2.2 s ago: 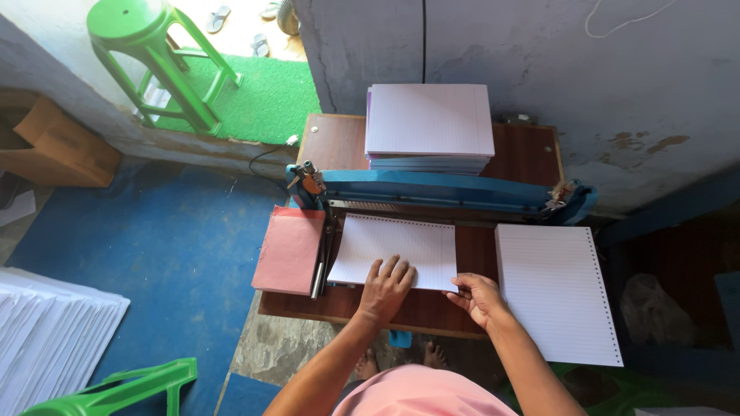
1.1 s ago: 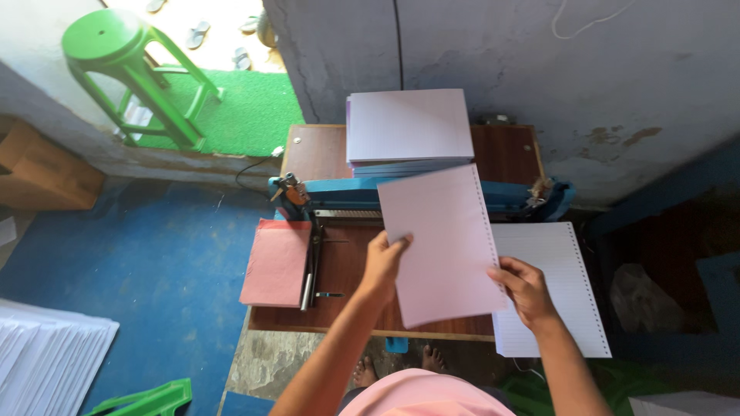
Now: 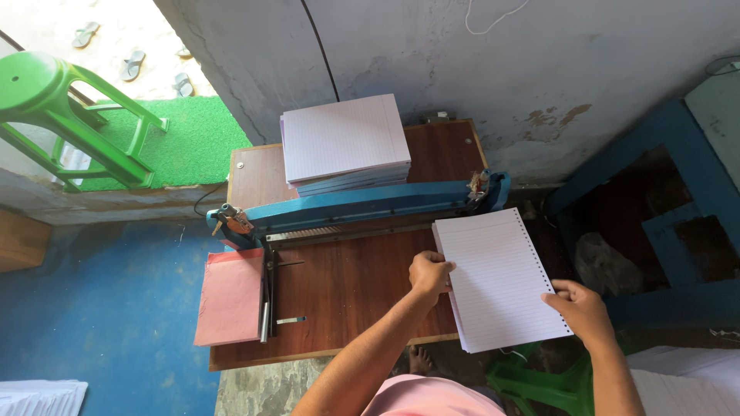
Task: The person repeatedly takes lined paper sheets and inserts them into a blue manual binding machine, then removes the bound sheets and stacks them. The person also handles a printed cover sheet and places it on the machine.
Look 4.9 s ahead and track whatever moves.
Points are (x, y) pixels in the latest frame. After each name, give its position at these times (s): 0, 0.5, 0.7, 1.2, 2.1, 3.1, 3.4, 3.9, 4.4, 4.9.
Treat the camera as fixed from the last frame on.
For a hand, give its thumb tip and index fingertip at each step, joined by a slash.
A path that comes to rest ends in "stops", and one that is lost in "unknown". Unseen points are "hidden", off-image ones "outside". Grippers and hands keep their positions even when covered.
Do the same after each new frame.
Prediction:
bunch of lined paper sheets: (503, 280) (501, 278) (500, 278) (500, 276) (477, 279) stops
left hand: (452, 265)/(445, 264) (449, 266)/(443, 263) (451, 265)/(434, 260) (473, 274)/(456, 267) (361, 253)/(356, 250) (344, 253)/(343, 249) (345, 239)/(350, 238) (336, 168)/(341, 165) (347, 168)/(352, 164) (335, 159)/(344, 162)
right hand: (544, 297)/(548, 288) (540, 298)/(550, 287) (533, 290)/(552, 280) (528, 267)/(540, 266) (437, 195)/(455, 222) (377, 163)/(378, 159) (379, 160)/(380, 158) (379, 155)/(378, 152) (379, 152)/(379, 150) (380, 164)/(383, 157)

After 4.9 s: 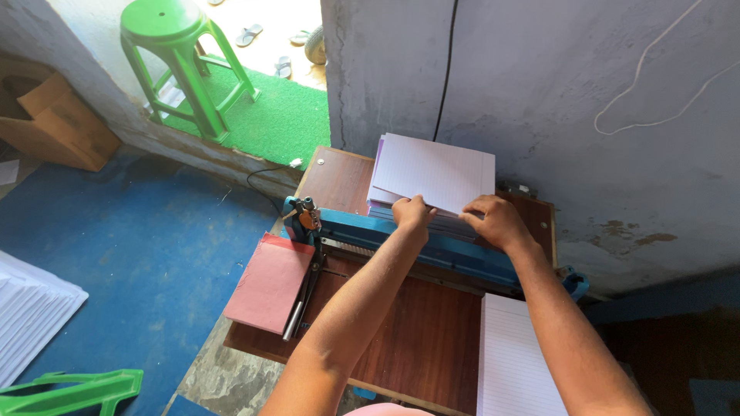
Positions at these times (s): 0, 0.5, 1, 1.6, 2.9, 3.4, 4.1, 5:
bunch of lined paper sheets: (435, 174) (437, 190) (406, 245) (381, 306) (377, 294) stops
left hand: (419, 194)/(425, 200) (418, 206)/(420, 213) (374, 277)/(383, 283) (357, 332)/(362, 340) (356, 312)/(363, 316) (350, 315)/(358, 317) (344, 321)/(357, 319) (345, 323)/(354, 321)
right hand: (462, 217)/(465, 211) (506, 202)/(495, 213) (461, 283)/(457, 284) (430, 336)/(427, 334) (430, 328)/(431, 327) (433, 321)/(431, 324) stops

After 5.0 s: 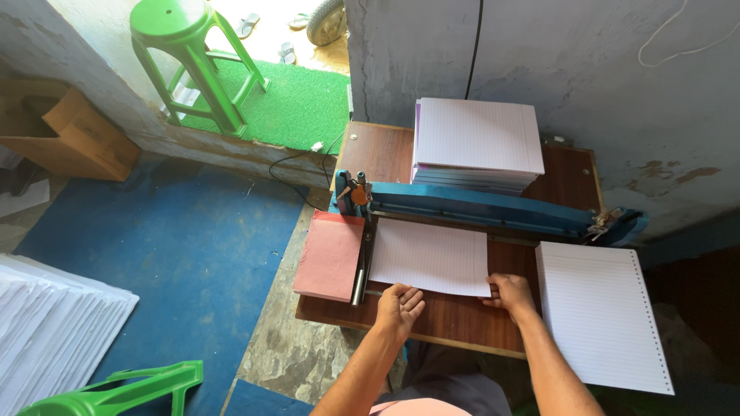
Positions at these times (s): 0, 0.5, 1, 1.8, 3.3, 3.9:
bunch of lined paper sheets: (429, 257) (430, 257) (431, 258) (459, 256) (606, 315) (603, 314)
left hand: (405, 286)/(411, 285) (403, 281)/(408, 285) (412, 293)/(413, 292) (451, 269)/(456, 263) (557, 300)/(540, 279) (559, 299)/(535, 273)
right hand: (489, 272)/(484, 275) (488, 271)/(482, 275) (482, 279)/(479, 281) (523, 263)/(507, 271) (629, 332)/(634, 325) (629, 325)/(645, 327)

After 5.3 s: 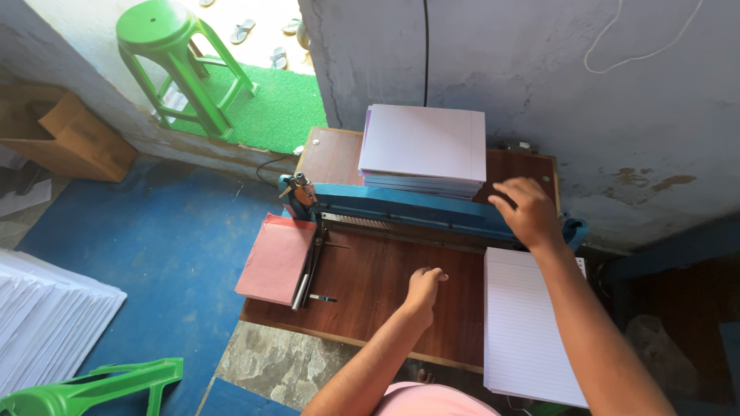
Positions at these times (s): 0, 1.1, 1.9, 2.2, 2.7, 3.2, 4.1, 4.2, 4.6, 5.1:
bunch of lined paper sheets: (424, 142) (424, 141) (423, 139) (423, 137) (423, 134) (425, 139) (405, 204) (399, 219) (382, 278) (392, 271)
left hand: (445, 277)/(431, 269) (423, 278)/(417, 270) (430, 261)/(438, 263) (437, 198)/(444, 202) (422, 158)/(428, 169) (411, 163)/(417, 167) (381, 235)/(392, 236) (374, 254)/(385, 254) (362, 308)/(373, 312) (373, 295)/(381, 297)
right hand: (491, 198)/(496, 186) (475, 178)/(475, 174) (476, 165)/(475, 166) (476, 163)/(476, 162) (481, 150)/(484, 149) (487, 152)/(498, 157) (455, 235)/(449, 231) (449, 255)/(444, 249) (430, 307)/(425, 305) (439, 300)/(436, 302)

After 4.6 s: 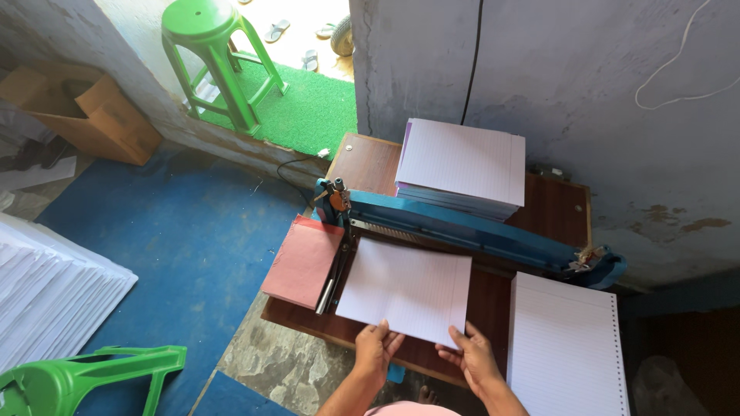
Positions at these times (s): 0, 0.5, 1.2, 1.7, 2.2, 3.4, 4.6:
bunch of lined paper sheets: (406, 291) (415, 285) (404, 274) (404, 274) (404, 275) (403, 276) (405, 287)
left hand: (383, 319)/(393, 324) (394, 307)/(402, 310) (385, 291)/(393, 295) (380, 291)/(381, 297) (376, 293)/(381, 296) (376, 292)/(381, 296) (367, 306)/(372, 309)
right hand: (452, 326)/(446, 323) (462, 319)/(457, 321) (458, 309)/(454, 307) (458, 310)/(457, 307) (444, 306)/(455, 309) (445, 309)/(453, 305) (456, 321)/(454, 321)

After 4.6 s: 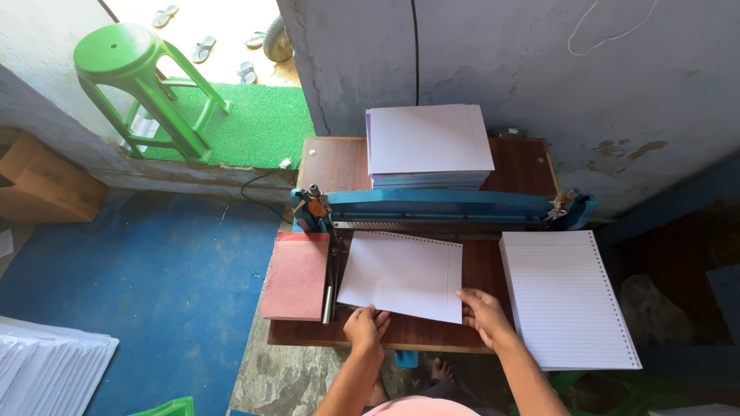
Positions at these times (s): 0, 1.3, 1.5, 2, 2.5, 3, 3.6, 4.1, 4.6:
bunch of lined paper sheets: (402, 275) (541, 294) (553, 297) (523, 284) (541, 275) (542, 278) (573, 300) stops
left hand: (370, 303)/(375, 305) (468, 286)/(476, 289) (478, 289)/(484, 295) (486, 327)/(461, 290) (470, 279)/(486, 259) (509, 266)/(508, 266) (525, 281)/(519, 286) (527, 290)/(508, 278) (534, 279)/(516, 283)
right hand: (458, 293)/(456, 294) (581, 357)/(575, 351) (601, 360)/(594, 354) (578, 318)/(571, 316) (590, 275)/(569, 270) (586, 311)/(580, 307) (612, 316)/(615, 312) (609, 316)/(613, 308) (620, 270)/(588, 287)

